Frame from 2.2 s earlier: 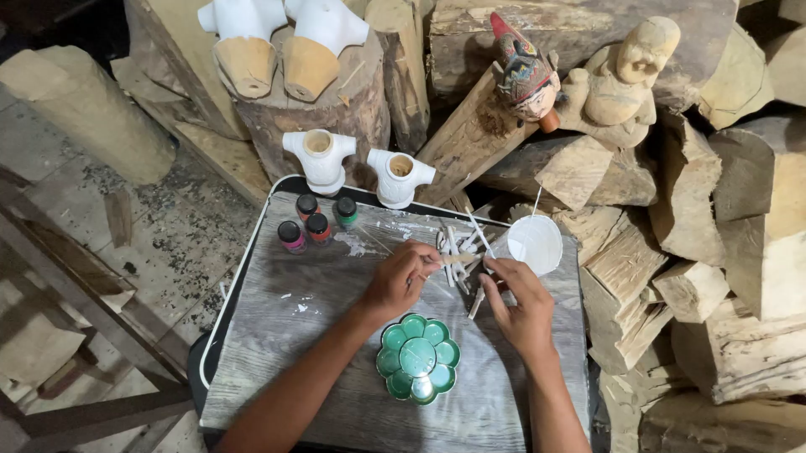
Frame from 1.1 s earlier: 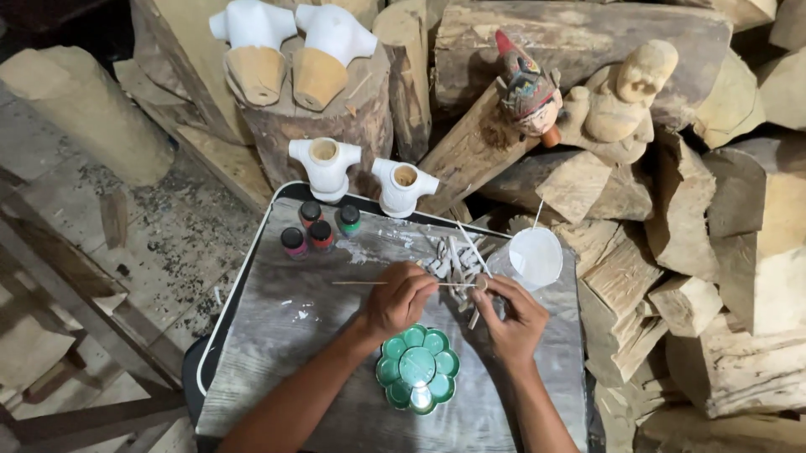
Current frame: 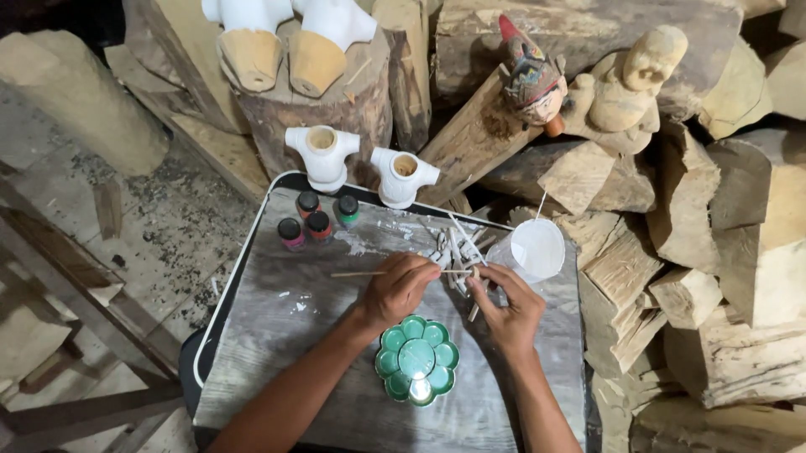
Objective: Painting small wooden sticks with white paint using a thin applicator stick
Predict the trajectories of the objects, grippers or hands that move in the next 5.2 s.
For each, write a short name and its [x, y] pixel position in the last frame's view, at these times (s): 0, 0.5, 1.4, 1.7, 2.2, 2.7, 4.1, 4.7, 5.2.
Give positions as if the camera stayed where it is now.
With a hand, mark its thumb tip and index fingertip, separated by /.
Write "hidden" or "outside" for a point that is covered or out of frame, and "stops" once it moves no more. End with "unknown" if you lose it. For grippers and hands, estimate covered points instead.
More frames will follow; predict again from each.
thin wooden skewer: [403, 273] [399, 271] [394, 266] [387, 266] [385, 266] [385, 261] [393, 258] stops
thin paintbrush: [466, 237] [466, 237] [566, 265] [561, 261] [584, 270] [598, 280] [521, 288] stops
small carved wooden puppet arm: [475, 272] [471, 271] [461, 268] [445, 261] [465, 262] [453, 230] [463, 232] stops
left hand: [436, 270]/[443, 267] [432, 268]/[439, 265] [415, 272]/[421, 267] [419, 267]/[429, 262] [422, 262]/[431, 256] [416, 260]/[420, 254] [423, 263]/[428, 259] stops
right hand: [468, 278]/[476, 269] [465, 277]/[471, 268] [549, 260]/[546, 269] [547, 258]/[548, 260] [586, 264]/[574, 261] [623, 284]/[595, 277] [539, 296]/[518, 287] [533, 298]/[515, 287] [532, 296]/[513, 288]

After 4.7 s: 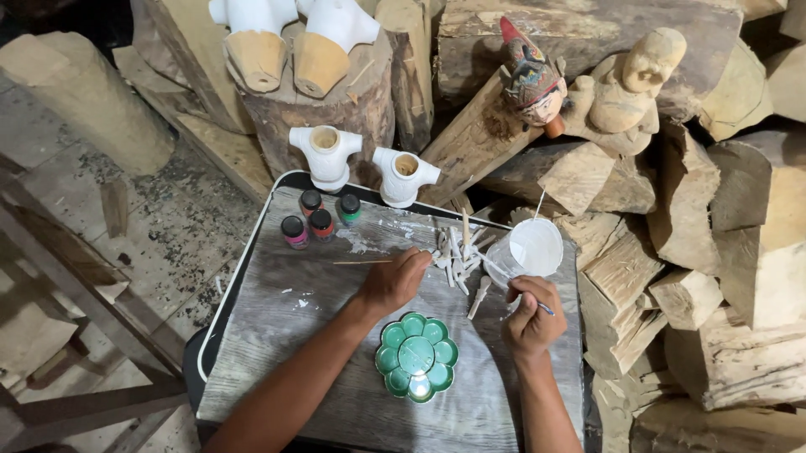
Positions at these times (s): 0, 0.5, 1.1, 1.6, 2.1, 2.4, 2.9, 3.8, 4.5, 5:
thin paintbrush: [515, 283] [515, 285] [524, 295] [513, 288] [515, 305] [511, 305] [502, 297] [499, 288] [501, 287] [508, 290]
small carved wooden puppet arm: [466, 232] [466, 232] [464, 231] [461, 229] [455, 223] [455, 227] [453, 235] [447, 248] stops
left hand: [425, 265]/[432, 260] [426, 265]/[432, 261] [424, 264]/[431, 261] [424, 263]/[428, 258] [420, 259]/[424, 255] [418, 256]/[424, 252] [412, 250]/[419, 250] [408, 243]/[415, 243] [414, 249]/[420, 248] [412, 249]/[417, 249]
right hand: [531, 295]/[514, 284] [529, 293]/[512, 285] [538, 300]/[518, 291] [522, 296]/[506, 288] [526, 310]/[506, 297] [517, 309]/[500, 296] [506, 303]/[495, 288] [506, 302]/[495, 284] [510, 294]/[495, 281] [518, 299]/[500, 286]

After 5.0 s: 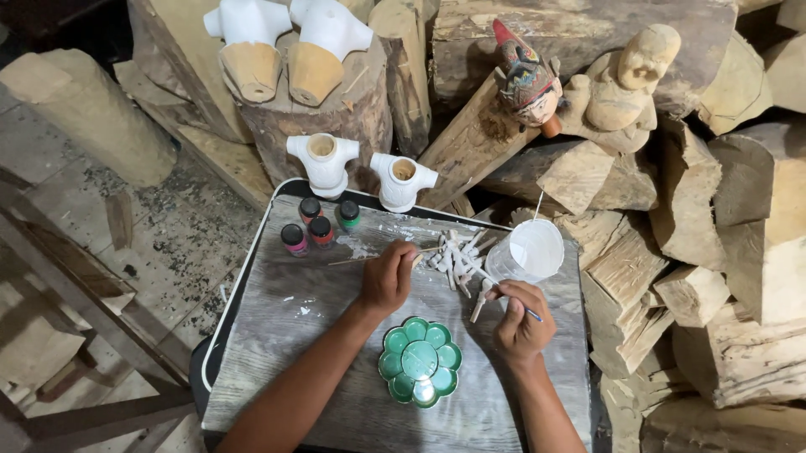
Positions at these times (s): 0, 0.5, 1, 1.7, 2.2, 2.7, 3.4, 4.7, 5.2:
thin paintbrush: [509, 293] [505, 288] [512, 282] [507, 288] [566, 262] [589, 286] [515, 292] [514, 293] [520, 290]
right hand: [518, 301]/[501, 289] [514, 296]/[497, 284] [528, 291]/[509, 282] [517, 294]/[500, 285] [560, 259]/[552, 265] [606, 291]/[583, 276] [530, 305]/[516, 292] [528, 297]/[509, 289] [538, 295]/[516, 290]

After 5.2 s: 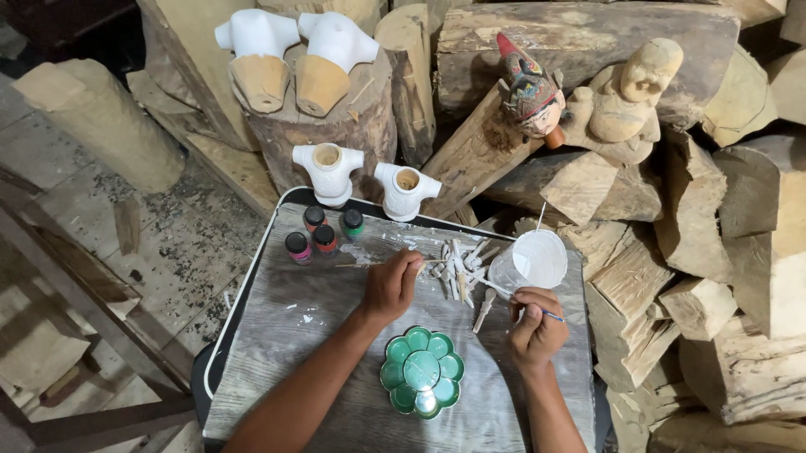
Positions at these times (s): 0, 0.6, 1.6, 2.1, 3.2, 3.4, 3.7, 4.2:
left hand: [418, 261]/[423, 265] [421, 263]/[425, 267] [422, 267]/[429, 270] [426, 269]/[430, 271] stops
right hand: [541, 305]/[519, 299] [545, 299]/[524, 295] [528, 298]/[512, 294] [514, 303]/[500, 296] [540, 301]/[520, 298] [527, 301]/[510, 300] [538, 302]/[518, 302] [528, 304]/[511, 304]

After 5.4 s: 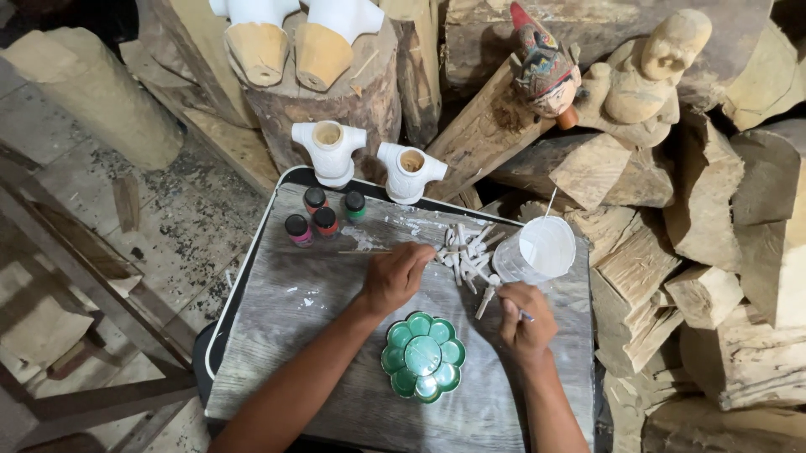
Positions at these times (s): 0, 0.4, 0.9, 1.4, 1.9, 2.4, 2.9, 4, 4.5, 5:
thin wooden skewer: [394, 252] [395, 251] [392, 251] [408, 261] [417, 264] stops
thin paintbrush: [506, 301] [513, 304] [516, 306] [521, 296] [505, 285] [499, 285] [497, 278] [503, 282] stops
left hand: [428, 255]/[436, 252] [428, 252]/[431, 248] [428, 253]/[431, 247] [436, 260]/[443, 261] [439, 264]/[445, 266] [440, 268]/[447, 265] [444, 269]/[447, 269] stops
right hand: [507, 301]/[496, 294] [519, 304]/[505, 297] [520, 309]/[506, 299] [533, 305]/[515, 295] [509, 286]/[497, 285] [503, 285]/[491, 287] [498, 277]/[491, 279] [505, 281]/[498, 283] stops

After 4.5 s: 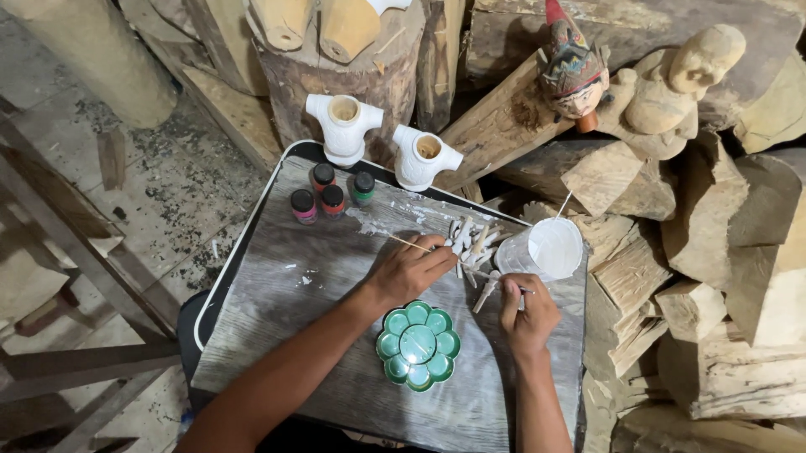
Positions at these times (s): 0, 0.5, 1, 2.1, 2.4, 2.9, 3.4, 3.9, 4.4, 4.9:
thin wooden skewer: [428, 249] [426, 250] [424, 248] [429, 257] [398, 239] [393, 230] stops
thin paintbrush: [506, 282] [508, 279] [509, 280] [552, 314] [577, 275] [572, 268] [580, 303] [525, 291] stops
small carved wooden puppet arm: [479, 243] [478, 242] [477, 241] [481, 247] [461, 259] [474, 259] [471, 263] stops
left hand: [451, 262]/[453, 261] [452, 260]/[451, 261] [451, 259]/[450, 261] [453, 267]/[458, 268] [434, 250]/[447, 252] [432, 236]/[432, 237] [435, 234]/[433, 236] [432, 234]/[432, 237] stops
right hand: [510, 279]/[501, 282] [513, 280]/[503, 282] [515, 280]/[505, 282] [546, 305]/[539, 296] [586, 278]/[575, 278] [569, 256]/[558, 262] [590, 305]/[571, 290] [542, 294]/[523, 290] [542, 294]/[521, 290] [533, 291]/[517, 286]

